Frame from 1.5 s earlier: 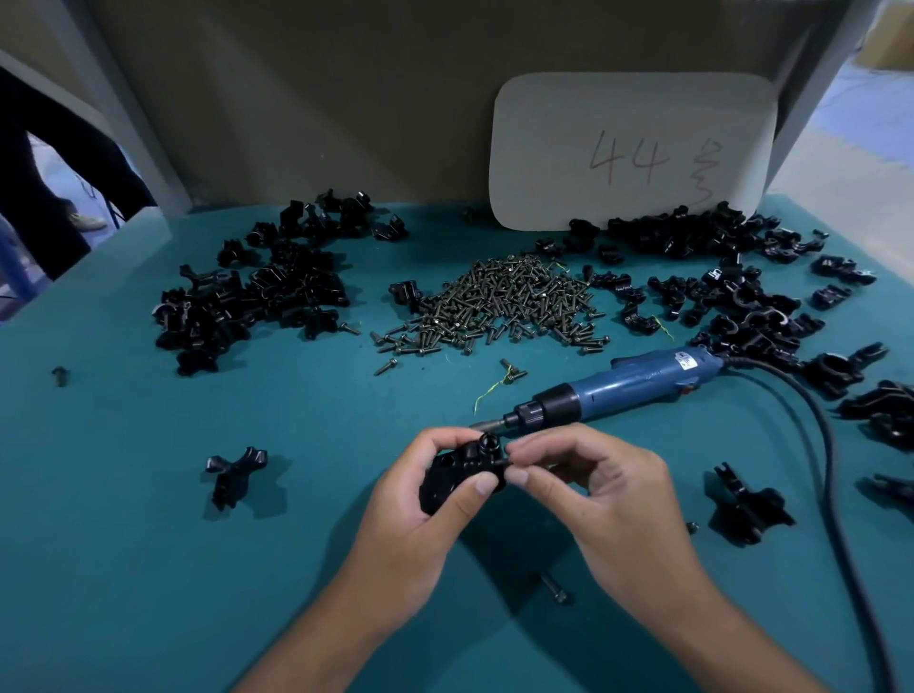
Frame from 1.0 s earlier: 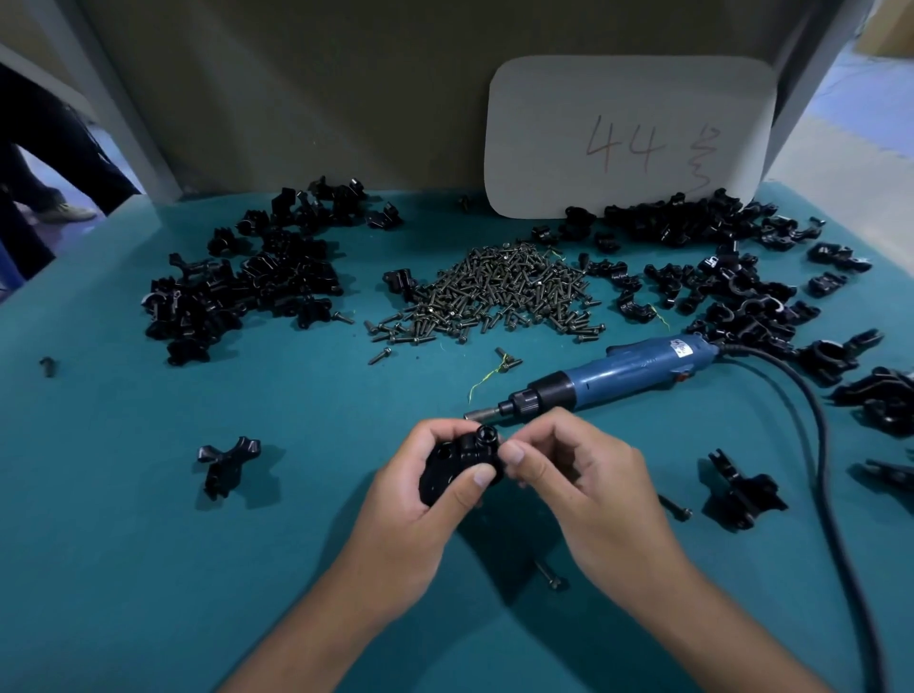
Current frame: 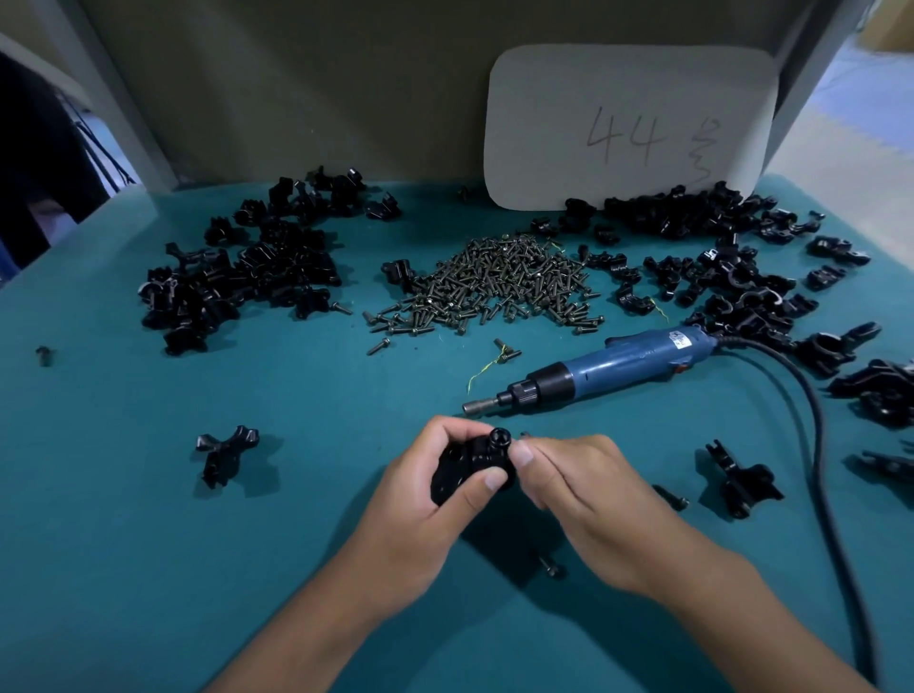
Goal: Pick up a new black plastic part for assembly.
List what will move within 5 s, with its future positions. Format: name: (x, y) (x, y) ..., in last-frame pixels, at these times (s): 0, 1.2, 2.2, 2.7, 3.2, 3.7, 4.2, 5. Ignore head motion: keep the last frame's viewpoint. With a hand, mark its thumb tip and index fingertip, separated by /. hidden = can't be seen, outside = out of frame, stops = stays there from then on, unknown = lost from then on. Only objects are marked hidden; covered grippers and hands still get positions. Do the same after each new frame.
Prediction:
black plastic clamp assembly: (471, 463) (472, 465) (440, 431) (438, 425) (456, 437) (454, 437) (464, 446) (464, 447)
dark metal screw: hidden hidden hidden (514, 427) (501, 442) (498, 447) (506, 447) (508, 450)
left hand: (504, 469)/(499, 440) (499, 468)/(494, 436) (487, 445)/(462, 407) (471, 450)/(471, 403) (498, 463)/(487, 416) (493, 462)/(484, 429) (498, 476)/(487, 442) (502, 480)/(495, 441)
right hand: (514, 445)/(536, 496) (513, 453)/(534, 494) (525, 312)/(519, 299) (530, 427)/(513, 414) (513, 437)/(509, 427) (500, 441)/(501, 430) (510, 441)/(515, 450) (515, 436)/(530, 468)

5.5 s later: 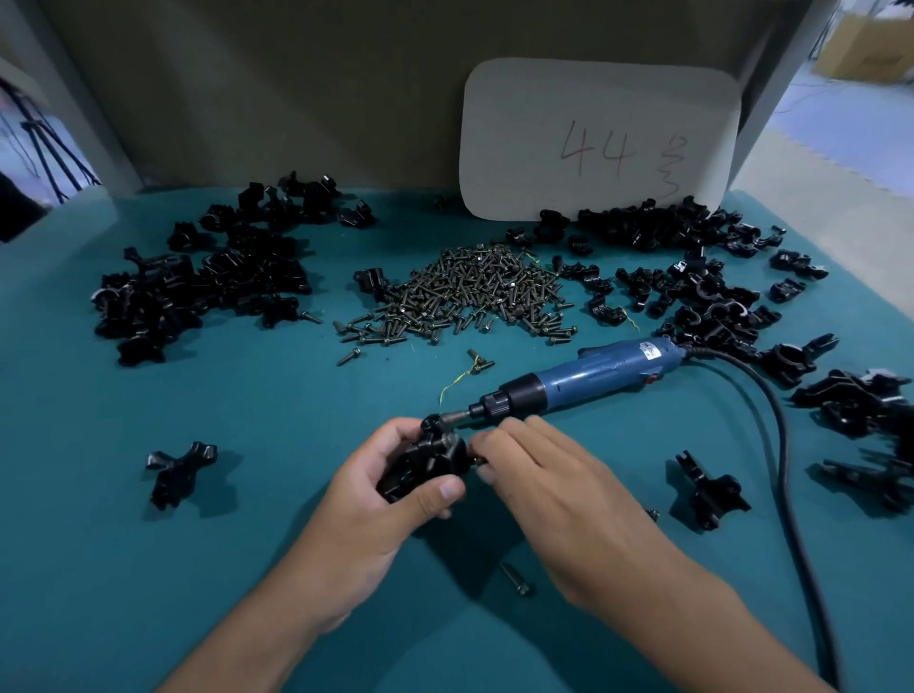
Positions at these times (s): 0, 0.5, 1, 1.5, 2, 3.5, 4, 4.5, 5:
black plastic clamp assembly: (426, 460) (431, 459) (433, 468) (436, 473) (439, 477) (422, 456) (417, 453) (413, 444) (426, 453)
dark metal screw: hidden (455, 437) (458, 445) (461, 449) (465, 454) hidden hidden hidden hidden
dark metal screw: (476, 357) (476, 357) (476, 357) (476, 357) (476, 357) (476, 357) (488, 387) (506, 432) (469, 455)
left hand: (462, 486)/(450, 450) (462, 477)/(454, 454) (466, 495)/(458, 461) (470, 498)/(459, 467) (470, 507)/(460, 467) (461, 468)/(443, 448) (449, 467)/(438, 447) (440, 464)/(439, 436) (447, 475)/(450, 444)
right hand: (503, 461)/(484, 469) (488, 458)/(484, 455) (502, 459)/(500, 480) (492, 465)/(512, 490) (490, 467)/(515, 493) (516, 314)/(572, 331) (475, 376)/(479, 367) (500, 416)/(492, 418) (476, 452)/(471, 441)

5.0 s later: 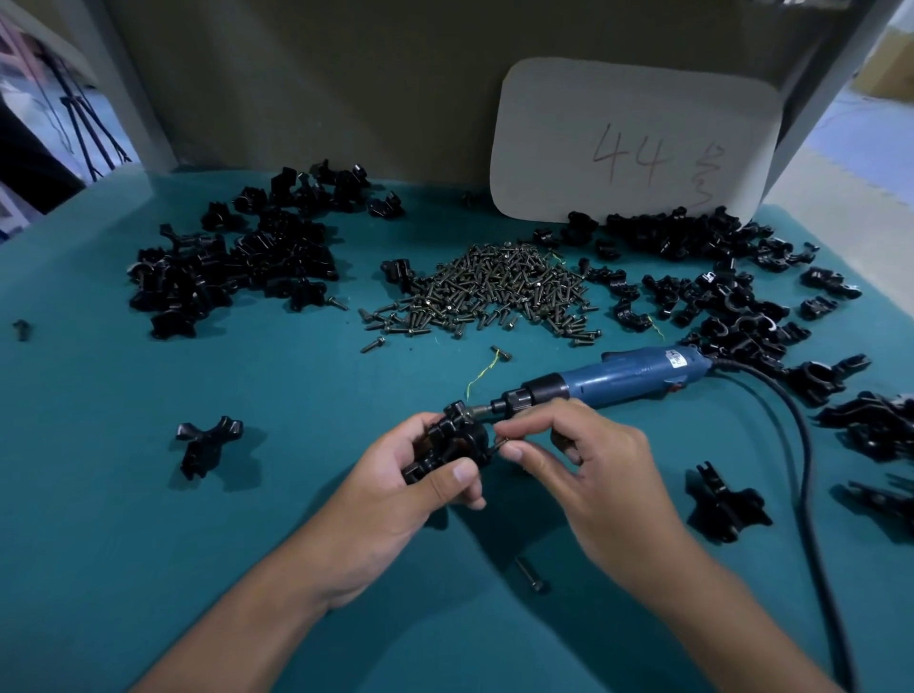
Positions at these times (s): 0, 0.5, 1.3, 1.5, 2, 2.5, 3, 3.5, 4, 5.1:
black plastic clamp assembly: (450, 443) (453, 450) (458, 458) (459, 461) (455, 453) (457, 467) (451, 462) (458, 465) (456, 465) (443, 448)
dark metal screw: hidden (474, 428) (480, 436) (482, 438) (476, 430) (477, 434) (479, 438) (483, 448) (487, 458) hidden
dark metal screw: (496, 447) (500, 459) (499, 470) (502, 473) (501, 460) (506, 464) (518, 509) (530, 552) stops
left hand: (472, 466)/(472, 437) (478, 470)/(476, 446) (491, 473)/(482, 453) (484, 486)/(483, 457) (479, 480)/(472, 446) (476, 482)/(493, 467) (485, 480)/(470, 428) (487, 472)/(485, 458) (479, 472)/(475, 446) (465, 452)/(459, 432)
right hand: (502, 445)/(497, 435) (510, 452)/(505, 447) (497, 473)/(506, 468) (499, 475)/(511, 470) (504, 467)/(507, 461) (518, 455)/(501, 454) (500, 478)/(497, 462) (486, 462)/(503, 476) (485, 460)/(499, 444) (494, 504)/(500, 478)

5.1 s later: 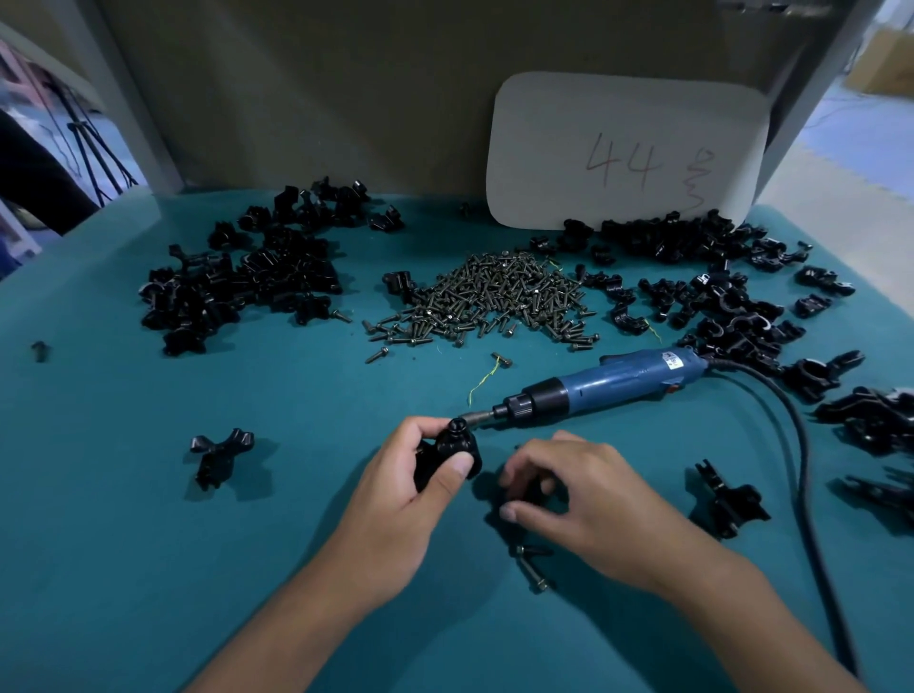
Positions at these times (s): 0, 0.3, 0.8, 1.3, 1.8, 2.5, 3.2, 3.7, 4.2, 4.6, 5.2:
left hand: (468, 456)/(462, 437) (481, 472)/(485, 451) (476, 461)/(482, 430) (478, 469)/(480, 428) (486, 469)/(486, 429) (487, 468)/(484, 430) (485, 465)/(487, 426) (486, 466)/(488, 426) (491, 468)/(484, 433) (468, 456)/(462, 421) (467, 450)/(464, 418)
right hand: (497, 506)/(503, 481) (484, 481)/(488, 444) (488, 473)/(495, 441) (483, 468)/(492, 438) (484, 471)/(493, 441) (483, 473)/(492, 440) (483, 469)/(492, 440) (483, 470)/(490, 440) (480, 478)/(487, 444) (523, 486)/(523, 462) (532, 451)/(533, 454)

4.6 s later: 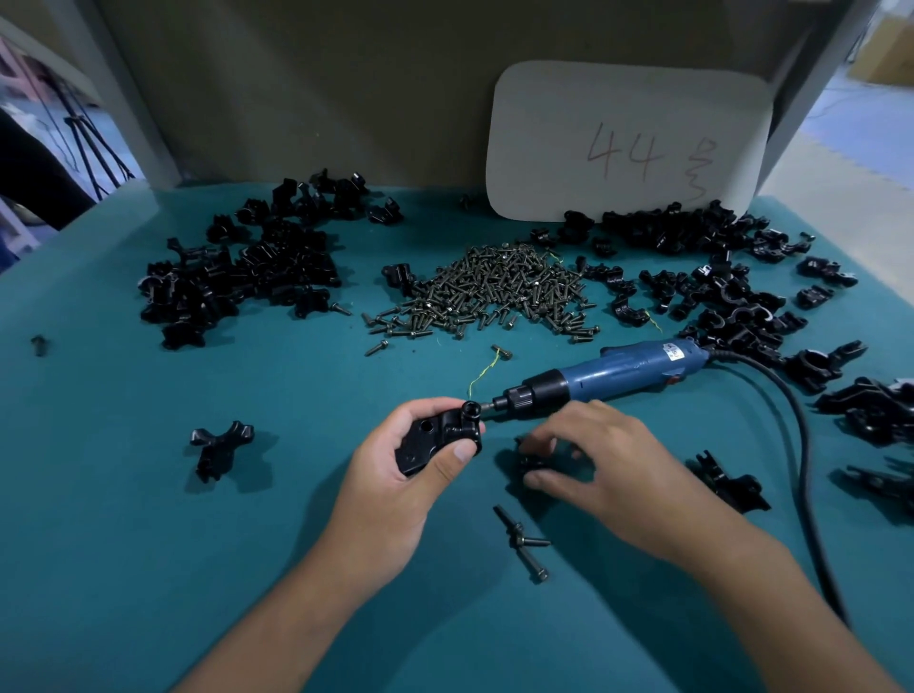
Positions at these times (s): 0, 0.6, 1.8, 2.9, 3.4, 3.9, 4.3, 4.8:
black plastic clamp assembly: (438, 437) (438, 437) (451, 444) (461, 456) stops
dark metal screw: (531, 464) (524, 453) (497, 436) hidden (497, 447) (501, 449) (498, 445) (489, 431)
left hand: (468, 447)/(462, 412) (467, 441)/(464, 409) (479, 450)/(481, 416) (491, 468)/(487, 434) (484, 463)/(482, 432) (490, 460)/(484, 431) (492, 458)/(486, 429) (498, 465)/(493, 431)
right hand: (523, 477)/(523, 453) (533, 442)/(533, 445) (499, 433)/(498, 431) (513, 441)/(519, 499) (507, 443)/(519, 474) (502, 450)/(519, 464) (504, 445)/(517, 474) (507, 446)/(530, 482)

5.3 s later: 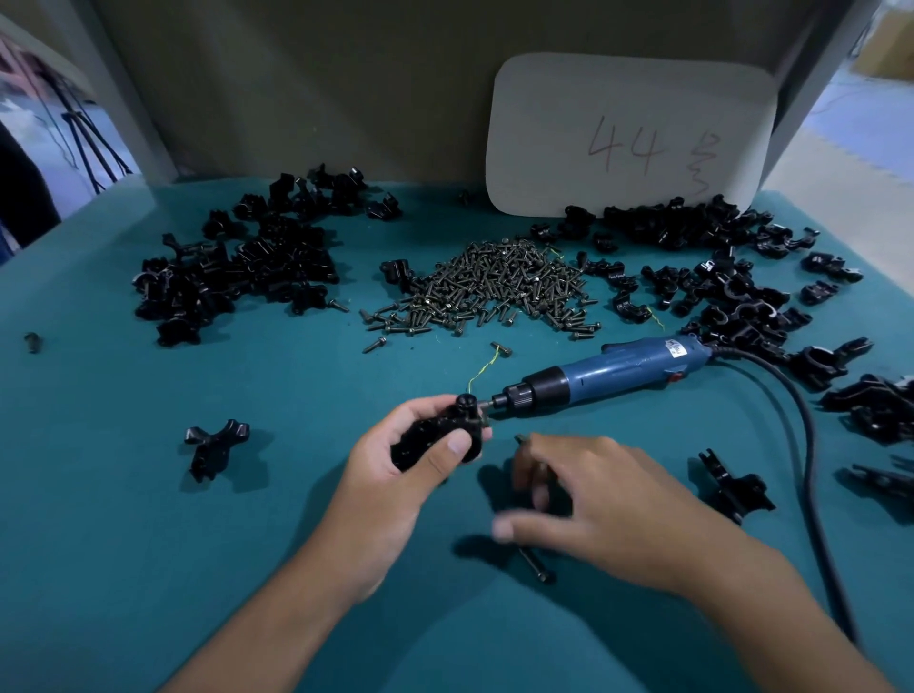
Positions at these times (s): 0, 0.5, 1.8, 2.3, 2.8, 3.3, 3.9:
black plastic clamp assembly: (437, 433) (440, 437) (451, 443) (458, 450) (461, 449) (461, 460) (465, 465)
dark metal screw: (478, 416) (480, 418) (483, 419) (491, 427) (493, 428) (494, 439) (492, 442)
left hand: (467, 440)/(467, 411) (479, 467)/(468, 416) (493, 481)/(475, 426) (491, 484)/(484, 433) (495, 483)/(491, 442) (499, 481)/(493, 448) (502, 484)/(493, 455)
right hand: (494, 523)/(529, 486) (517, 502)/(524, 496) (497, 442)/(526, 453) (506, 457)/(525, 473) (513, 447)/(536, 466) (509, 449)/(531, 470) (510, 447)/(536, 480)

